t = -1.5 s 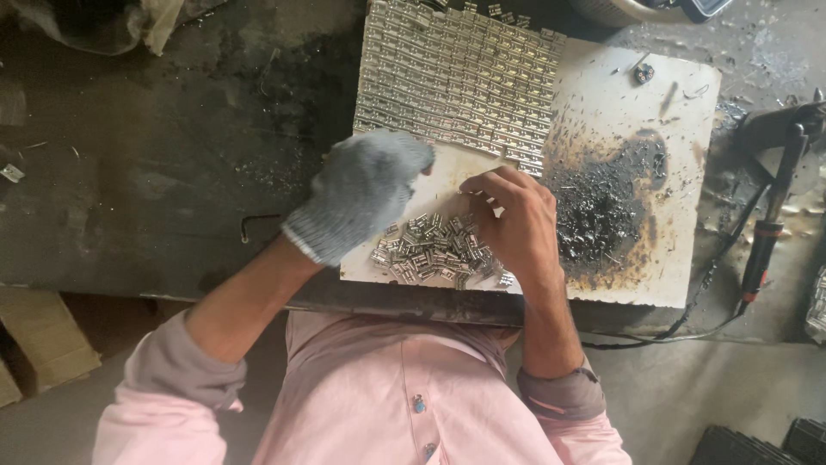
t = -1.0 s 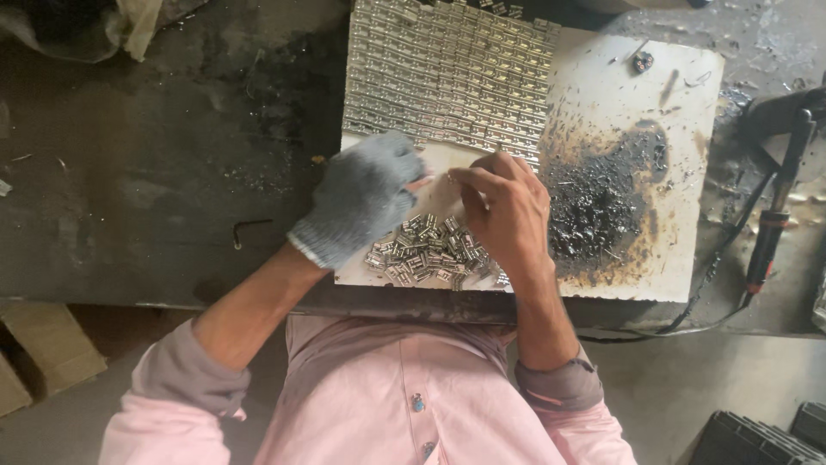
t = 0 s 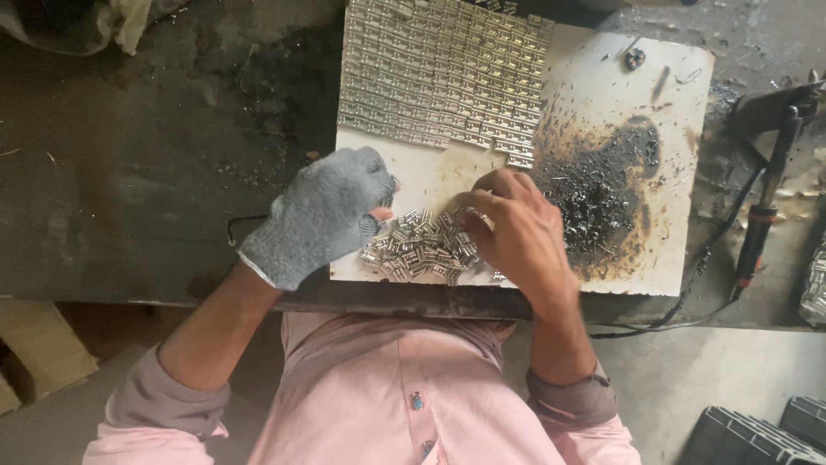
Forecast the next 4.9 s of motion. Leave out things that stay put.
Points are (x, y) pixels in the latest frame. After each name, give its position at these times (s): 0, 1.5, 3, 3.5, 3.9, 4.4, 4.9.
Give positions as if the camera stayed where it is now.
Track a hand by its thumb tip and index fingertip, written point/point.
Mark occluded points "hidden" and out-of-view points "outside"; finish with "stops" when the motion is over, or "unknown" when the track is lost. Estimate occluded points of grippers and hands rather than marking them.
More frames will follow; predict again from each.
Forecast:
small silver metal clip: (391, 191) (457, 155) (482, 143) (482, 143) hidden hidden hidden
small silver metal clip: (457, 213) (468, 155) (499, 147) (499, 147) (499, 147) hidden hidden
small silver metal clip: hidden hidden (468, 197) (470, 188) (471, 181) (474, 160) hidden
small silver metal clip: hidden hidden hidden (488, 193) (480, 177) (490, 161) (488, 160)
left hand: (387, 221)/(387, 195) (455, 163)/(451, 152) (462, 197)/(464, 177) (458, 200)/(467, 183) (464, 195)/(463, 179) (473, 165)/(462, 159) (480, 169)/(465, 161)
right hand: (469, 220)/(463, 209) (477, 164)/(476, 143) (507, 219)/(493, 187) (503, 209)/(492, 183) (489, 189)/(483, 171) (497, 168)/(501, 152) (537, 175)/(543, 148)

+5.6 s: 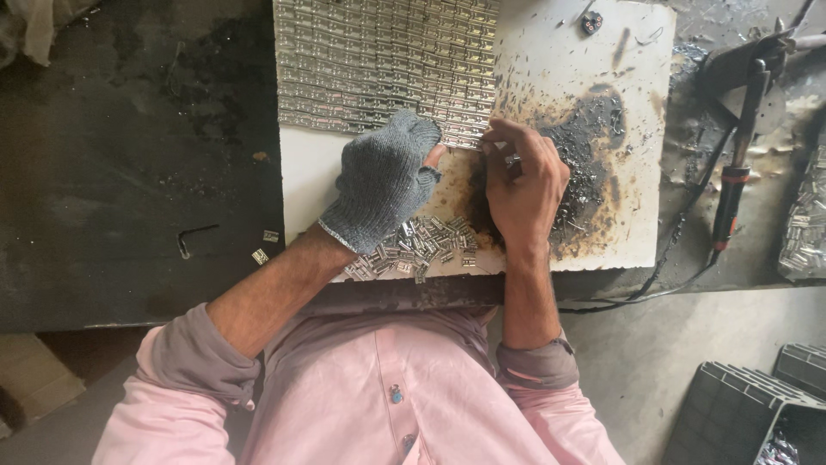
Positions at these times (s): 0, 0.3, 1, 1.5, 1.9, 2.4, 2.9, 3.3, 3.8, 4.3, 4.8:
small silver metal clip: hidden hidden hidden (355, 170) (329, 156) (312, 135) (306, 134) (306, 134) (306, 134) hidden hidden
small silver metal clip: hidden hidden hidden hidden hidden hidden hidden hidden (374, 164) (369, 164) (345, 142)
left hand: (446, 152)/(428, 146) (438, 162)/(430, 146) (351, 180)/(364, 160) (314, 181)/(302, 179) (312, 158)/(304, 153) (306, 140)/(294, 128) (303, 128)/(293, 120) (308, 204)/(298, 188) (326, 173)/(319, 169) (342, 181)/(331, 164) (331, 149)/(327, 118)
right hand: (492, 144)/(493, 122) (496, 151)/(494, 134) (448, 207)/(437, 194) (375, 179)/(365, 168) (356, 159)/(350, 150) (344, 142)/(337, 133) (346, 157)/(343, 145) (382, 219)/(380, 211) (387, 165)/(382, 159) (383, 168)/(375, 159) (363, 149)/(354, 138)

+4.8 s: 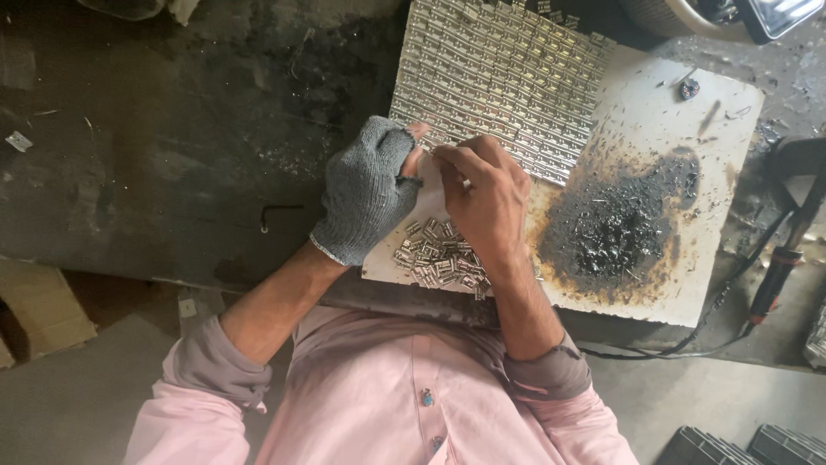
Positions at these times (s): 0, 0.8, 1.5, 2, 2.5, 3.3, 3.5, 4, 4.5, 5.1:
small silver metal clip: hidden hidden (439, 189) (447, 152) (439, 148) hidden hidden hidden hidden hidden
small silver metal clip: hidden hidden (460, 190) (459, 155) (454, 152) (454, 152) hidden hidden hidden hidden
small silver metal clip: hidden hidden hidden hidden hidden (487, 192) (484, 194) (478, 168) hidden hidden
left hand: (419, 155)/(424, 125) (404, 219)/(406, 199) (422, 203)/(425, 190) (439, 173)/(438, 149) (415, 224)/(417, 215) (432, 201)/(431, 192) (450, 195)/(446, 185) (460, 191)/(459, 170) (461, 205)/(452, 187) (444, 232)/(453, 221)
right hand: (445, 159)/(439, 148) (457, 235)/(450, 215) (469, 201)/(467, 184) (466, 166)/(470, 143) (467, 228)/(469, 218) (503, 201)/(491, 190) (495, 205)/(492, 195) (488, 179)/(488, 166) (484, 193)/(488, 178) (513, 212)/(510, 199)

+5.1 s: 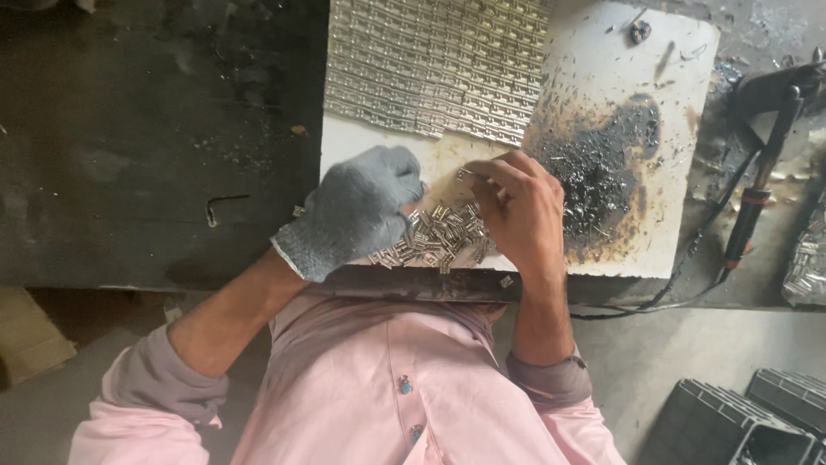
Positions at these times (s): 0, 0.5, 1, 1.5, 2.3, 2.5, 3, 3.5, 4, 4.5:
small silver metal clip: (423, 187) (447, 146) hidden hidden hidden hidden hidden hidden hidden hidden
small silver metal clip: (462, 173) (461, 146) (457, 141) (457, 141) (457, 141) hidden hidden hidden hidden hidden
small silver metal clip: hidden hidden hidden hidden (455, 185) (468, 168) (465, 148) hidden hidden hidden
small silver metal clip: hidden hidden hidden hidden (487, 183) (483, 170) (479, 149) hidden hidden hidden
left hand: (406, 210)/(413, 198) (443, 153)/(438, 142) (442, 218)/(438, 196) (455, 221)/(447, 205) (434, 197)/(433, 187) (464, 180)/(458, 163) (467, 156)/(454, 144) (471, 189)/(475, 171) (473, 192)/(477, 179) (489, 163)/(484, 144)
right hand: (476, 182)/(471, 170) (467, 158)/(467, 136) (475, 215)/(468, 195) (505, 188)/(499, 181) (488, 195)/(490, 174) (486, 181)/(489, 161) (489, 160)/(497, 129) (495, 185)/(510, 170) (508, 177)/(506, 161) (505, 163)/(513, 140)

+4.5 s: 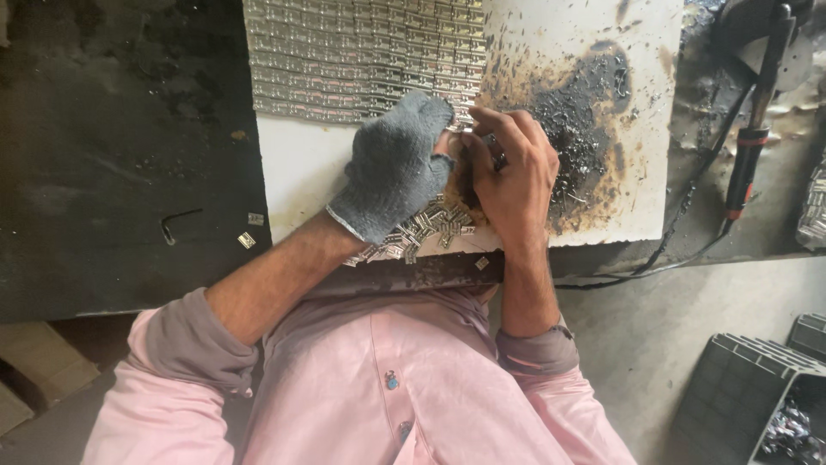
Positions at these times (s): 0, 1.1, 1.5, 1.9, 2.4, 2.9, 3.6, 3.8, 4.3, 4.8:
small silver metal clip: hidden hidden (305, 141) (296, 122) (300, 119) (295, 121) hidden hidden hidden hidden
small silver metal clip: hidden (351, 160) (336, 151) (317, 126) (315, 122) (310, 123) hidden hidden hidden hidden
small silver metal clip: hidden hidden hidden hidden hidden hidden (336, 150) (326, 128) (318, 124) hidden
small silver metal clip: hidden hidden hidden hidden hidden hidden (352, 148) (337, 128) (334, 126) hidden
left hand: (454, 139)/(446, 120) (324, 181)/(312, 162) (306, 157)/(297, 129) (299, 127)/(295, 114) (301, 122)/(287, 105) (357, 213)/(359, 206) (339, 180)/(328, 152) (329, 146)/(325, 122) (331, 209)/(333, 189) (349, 176)/(348, 161)
right hand: (473, 136)/(477, 111) (365, 167)/(348, 148) (349, 163)/(344, 133) (332, 136)/(316, 115) (330, 132)/(317, 115) (418, 203)/(398, 194) (369, 157)/(359, 147) (352, 131)/(345, 114) (388, 185)/(378, 175) (405, 162)/(396, 156)

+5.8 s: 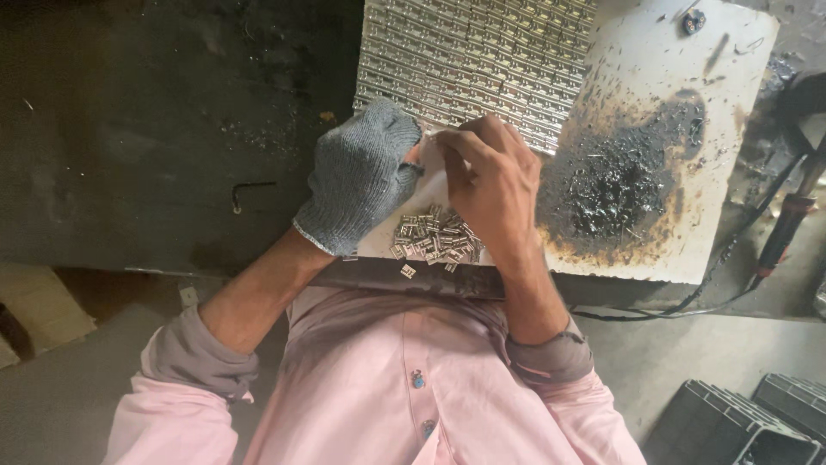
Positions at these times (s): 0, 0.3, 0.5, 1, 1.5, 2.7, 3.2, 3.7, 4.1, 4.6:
small silver metal clip: hidden hidden hidden hidden hidden hidden hidden (466, 174) (468, 144) hidden
small silver metal clip: hidden hidden hidden hidden hidden hidden (492, 180) (489, 174) (481, 146) hidden
left hand: (417, 155)/(410, 145) (418, 146)/(410, 133) (427, 137)/(416, 130) (397, 200)/(394, 189) (458, 157)/(421, 157) (439, 211)/(450, 191) (441, 208)/(452, 188) (448, 198)/(450, 181) (462, 152)/(451, 147) (467, 162)/(462, 143)
right hand: (446, 149)/(441, 137) (445, 148)/(446, 135) (445, 142)/(445, 129) (472, 194)/(471, 188) (488, 186)/(481, 171) (485, 201)/(483, 190) (497, 196)/(497, 169) (497, 185)/(492, 168) (490, 158)/(489, 135) (495, 157)/(498, 128)

